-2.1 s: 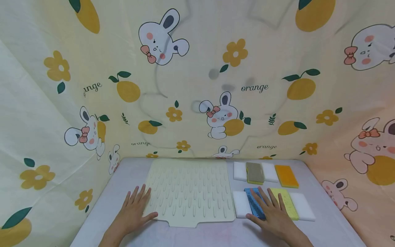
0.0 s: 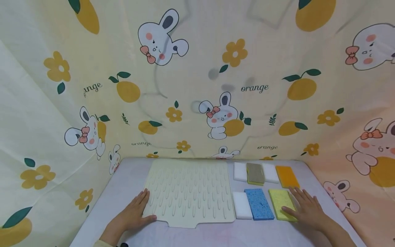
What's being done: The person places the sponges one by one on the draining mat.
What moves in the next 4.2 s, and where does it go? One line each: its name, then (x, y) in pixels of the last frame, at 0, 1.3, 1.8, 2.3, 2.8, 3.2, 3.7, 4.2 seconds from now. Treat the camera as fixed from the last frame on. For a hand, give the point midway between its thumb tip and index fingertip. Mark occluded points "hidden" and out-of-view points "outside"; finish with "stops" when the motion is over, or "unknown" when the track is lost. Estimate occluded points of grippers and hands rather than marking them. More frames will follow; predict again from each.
white sponge: (302, 207) (302, 207) (302, 207) (300, 205) (300, 202) (288, 199) (273, 196) (258, 194)
right hand: (289, 197) (297, 207) (301, 209) (303, 206) (301, 200) (288, 197) (273, 194) (258, 192)

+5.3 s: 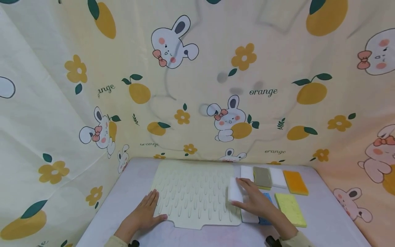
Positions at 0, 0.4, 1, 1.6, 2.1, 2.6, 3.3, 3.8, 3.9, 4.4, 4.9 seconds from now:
white sponge: (236, 191) (226, 187) (214, 184) (202, 181) (194, 178) (188, 174) (182, 172) (178, 169) (178, 168) (174, 167) (173, 169)
right hand: (237, 190) (228, 187) (217, 184) (205, 182) (197, 178) (191, 174) (184, 170) (181, 168) (180, 168) (177, 167) (177, 168)

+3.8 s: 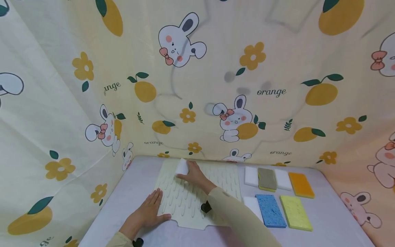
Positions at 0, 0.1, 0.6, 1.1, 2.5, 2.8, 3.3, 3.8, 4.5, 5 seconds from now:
right hand: (185, 168) (184, 167) (181, 167) (181, 168) (182, 168) (185, 169) (190, 172) (201, 175) (218, 179) (236, 184)

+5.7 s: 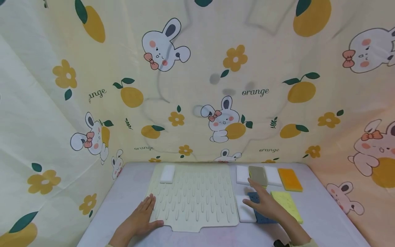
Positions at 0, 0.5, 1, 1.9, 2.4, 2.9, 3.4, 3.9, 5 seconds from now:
light yellow sponge: (288, 205) (288, 205) (288, 205) (288, 205) (288, 205) (288, 205) (286, 206) (285, 205) (271, 196)
right hand: (249, 189) (259, 190) (270, 192) (285, 199) (286, 202) (287, 204) (287, 205) (287, 204) (272, 195)

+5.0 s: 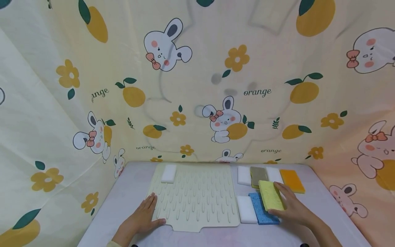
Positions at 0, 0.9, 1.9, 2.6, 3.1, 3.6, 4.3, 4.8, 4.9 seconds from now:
light yellow sponge: (272, 197) (254, 193) (228, 187) (215, 183) (208, 179) (200, 177) (191, 174) (187, 173) (187, 173)
right hand: (274, 196) (256, 191) (232, 186) (219, 180) (212, 177) (204, 175) (195, 174) (192, 172) (191, 172)

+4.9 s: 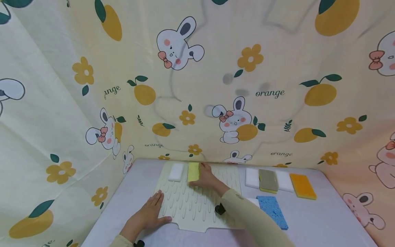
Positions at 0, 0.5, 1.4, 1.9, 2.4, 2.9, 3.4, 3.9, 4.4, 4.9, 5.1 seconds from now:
right hand: (199, 172) (195, 172) (194, 172) (200, 171) (208, 172) (221, 172) (234, 176) (247, 180) (263, 184) (283, 183) (289, 183)

